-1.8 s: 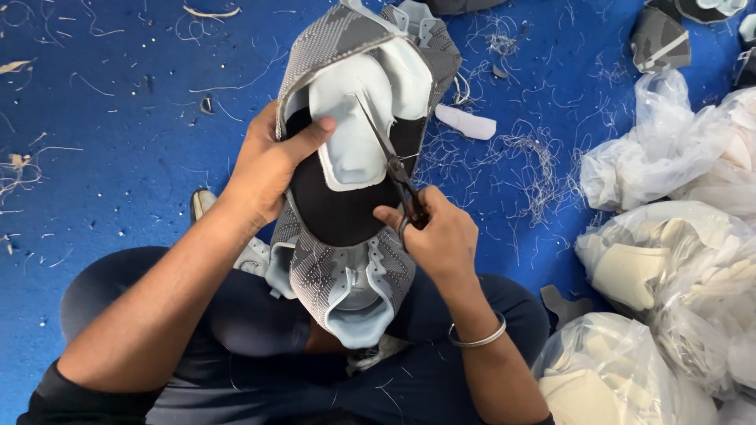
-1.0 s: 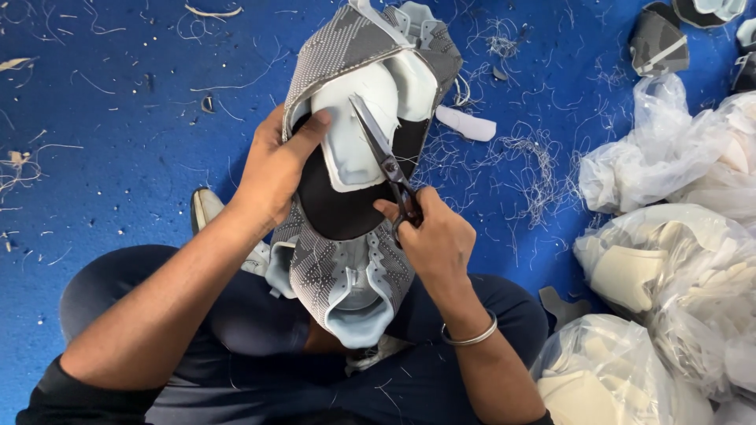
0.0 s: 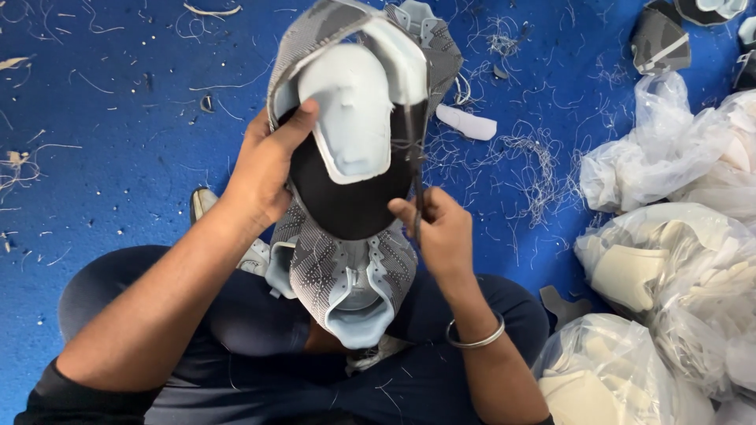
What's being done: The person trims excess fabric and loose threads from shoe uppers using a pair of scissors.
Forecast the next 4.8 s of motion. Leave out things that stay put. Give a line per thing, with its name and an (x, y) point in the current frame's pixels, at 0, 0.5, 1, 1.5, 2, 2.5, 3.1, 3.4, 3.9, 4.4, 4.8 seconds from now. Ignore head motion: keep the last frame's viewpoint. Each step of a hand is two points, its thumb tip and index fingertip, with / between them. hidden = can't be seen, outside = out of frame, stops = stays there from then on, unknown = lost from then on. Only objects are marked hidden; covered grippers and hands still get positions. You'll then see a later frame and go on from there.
metal scissors with dark handles: (416, 171) (474, 146) (508, 167) (406, 164) (388, 164) (421, 159) (531, 159) (470, 174) (616, 217) (519, 155) (459, 155)
grey knit shoe upper: (348, 122) (387, 117) (379, 111) (293, 74) (290, 74) (300, 72) (392, 157) (377, 249) outside outside outside
left hand: (311, 104)/(320, 97) (374, 178)/(354, 114) (364, 154)/(355, 114) (323, 115)/(272, 67) (310, 101)/(249, 60) (317, 105)/(262, 64) (353, 147)/(366, 147) (227, 80)/(231, 73) (296, 116)/(298, 105) (349, 236)/(352, 208) (356, 234)/(356, 205)
right hand: (392, 202)/(415, 222) (482, 195)/(415, 174) (429, 195)/(443, 181) (382, 204)/(413, 206) (385, 191)/(419, 206) (393, 198)/(414, 205) (455, 187)/(453, 155) (450, 235)/(427, 199) (650, 200)/(631, 205) (479, 165)/(466, 173) (443, 177)/(448, 196)

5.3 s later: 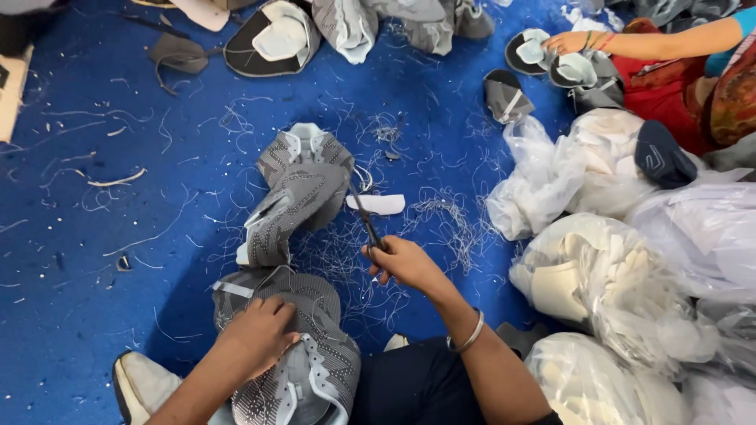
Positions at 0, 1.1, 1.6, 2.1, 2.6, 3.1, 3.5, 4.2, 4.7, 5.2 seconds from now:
metal scissors with dark handles: (365, 221) (358, 222) (388, 227) (393, 229) (392, 223) (409, 226) (324, 264) (307, 262) (303, 290) (303, 296)
grey knit shoe upper: (287, 213) (240, 190) (295, 249) (306, 252) (303, 276) (257, 205) (192, 195) (195, 201) (184, 210) (203, 224)
grey knit shoe upper: (306, 153) (307, 161) (278, 176) (293, 193) (293, 193) (290, 215) (287, 233) (292, 225) (288, 231) (301, 249)
left hand: (298, 341)/(293, 313) (239, 251)/(248, 228) (279, 299)/(260, 271) (267, 318)/(289, 295) (242, 302)/(270, 260) (255, 275)/(252, 258) (206, 246)/(193, 221) (200, 246)/(193, 220) (186, 244)/(189, 221) (181, 246)/(197, 228)
right hand: (370, 248)/(370, 257) (369, 255)/(367, 259) (379, 260)/(363, 260) (384, 257)/(368, 269) (387, 257)/(365, 272) (389, 257)/(380, 257) (328, 307)/(340, 312) (346, 275)/(319, 313) (348, 294)/(312, 343) (342, 300)/(312, 347)

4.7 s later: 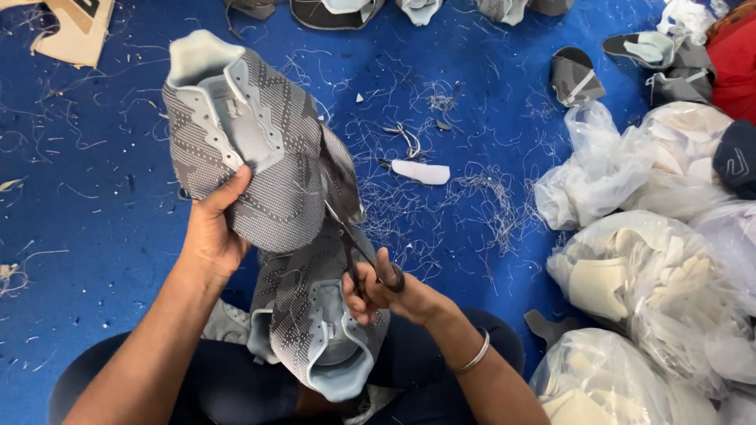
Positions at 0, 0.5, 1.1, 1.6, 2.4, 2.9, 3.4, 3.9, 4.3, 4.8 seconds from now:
metal scissors with dark handles: (348, 236) (347, 243) (367, 238) (387, 194) (382, 210) (379, 219) (391, 206) (413, 191) (393, 202) (397, 200)
grey knit shoe upper: (246, 142) (262, 158) (272, 154) (289, 171) (314, 195) (287, 170) (269, 155) (286, 163) stops
grey knit shoe upper: (340, 177) (350, 196) hidden hidden hidden hidden hidden hidden hidden hidden
left hand: (246, 174)/(249, 154) (242, 174)/(256, 161) (245, 185)/(260, 161) (261, 200)/(269, 169) (282, 216)/(291, 185) (267, 200)/(269, 171) (263, 196)/(258, 162) (276, 206)/(276, 178) stops
right hand: (393, 247)/(350, 289) (385, 252)/(349, 293) (421, 253)/(368, 290) (415, 222)/(381, 248) (370, 253)/(367, 250) (381, 232)/(370, 259) (376, 250)/(404, 244) (391, 236)/(402, 244) (380, 245)/(398, 248) (385, 238)/(394, 248)

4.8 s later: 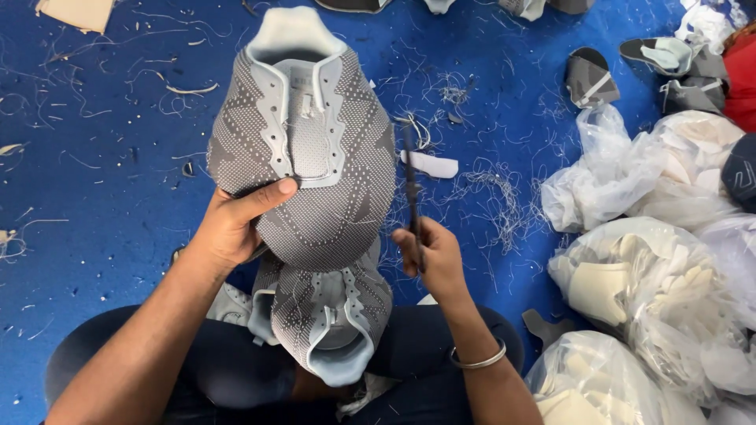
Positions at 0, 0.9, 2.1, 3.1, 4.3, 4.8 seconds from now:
metal scissors with dark handles: (411, 192) (376, 212) (361, 217) (355, 221) (439, 189) (458, 191)
grey knit shoe upper: (302, 142) (281, 142) (293, 149) (288, 148) (336, 181) (337, 183)
left hand: (287, 188)/(288, 157) (291, 176)/(285, 154) (293, 171)/(298, 170) (289, 170)/(294, 171) (302, 212)/(310, 174) (299, 196)/(307, 170)
right hand: (396, 231)/(403, 241) (370, 248)/(412, 249) (351, 252)/(396, 250) (353, 252)/(391, 259) (400, 225)/(396, 217) (397, 231)/(400, 217)

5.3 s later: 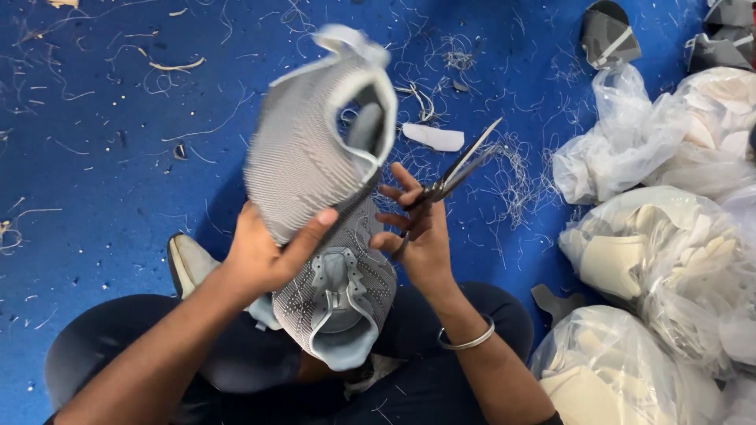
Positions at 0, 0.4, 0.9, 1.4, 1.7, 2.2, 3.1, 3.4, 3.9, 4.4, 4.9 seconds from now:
metal scissors with dark handles: (437, 190) (477, 182) (473, 159) (362, 186) (358, 185) (355, 190) (367, 185) (377, 175) (361, 182) stops
grey knit shoe upper: (319, 142) (379, 172) (363, 199) (248, 105) (261, 111) (260, 112) (262, 113) (295, 124) (306, 135) (304, 139) (314, 144)
left hand: (328, 212)/(329, 191) (377, 269)/(379, 224) (334, 200)/(338, 186) (240, 128)/(240, 107) (253, 134)/(258, 122) (256, 135)/(262, 121) (263, 140)/(262, 120) (284, 162)/(277, 132) (271, 144)/(287, 139) (271, 144)/(289, 139) (280, 150)/(295, 143)
right hand: (377, 241)/(402, 201) (419, 230)/(408, 176) (443, 189)/(416, 178) (358, 221)/(398, 224) (357, 218)/(393, 222) (355, 227)/(393, 229) (356, 220)/(391, 228) (359, 215)/(389, 222) (355, 212)/(394, 222) (348, 222)/(392, 228) (370, 215)/(392, 223)

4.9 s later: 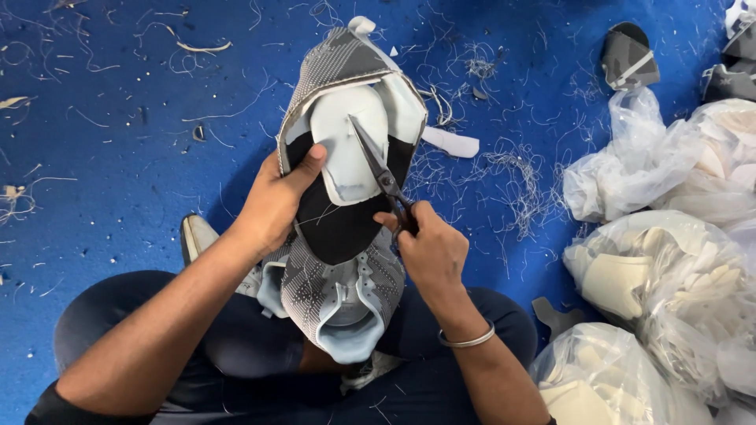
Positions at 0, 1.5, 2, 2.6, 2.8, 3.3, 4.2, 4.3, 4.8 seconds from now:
metal scissors with dark handles: (386, 181) (474, 167) (467, 184) (381, 205) (366, 221) (374, 218) (375, 217) (375, 218) (383, 221)
grey knit shoe upper: (348, 144) (389, 152) (345, 123) (262, 104) (251, 102) (264, 104) (268, 103) (277, 106) (304, 112)
left hand: (318, 147)/(329, 141) (354, 202)/(347, 139) (339, 172)/(333, 136) (301, 144)/(263, 85) (291, 138)/(256, 89) (303, 148)/(250, 73) (306, 145)/(267, 88) (310, 146)/(283, 101) (316, 154)/(285, 98)
right hand: (392, 218)/(413, 229) (437, 209)/(423, 202) (394, 221)/(419, 205) (373, 252)/(382, 249) (389, 272)/(385, 277) (414, 259)/(397, 280) (412, 262)/(395, 278) (409, 264)/(396, 277) (409, 267)/(409, 275)

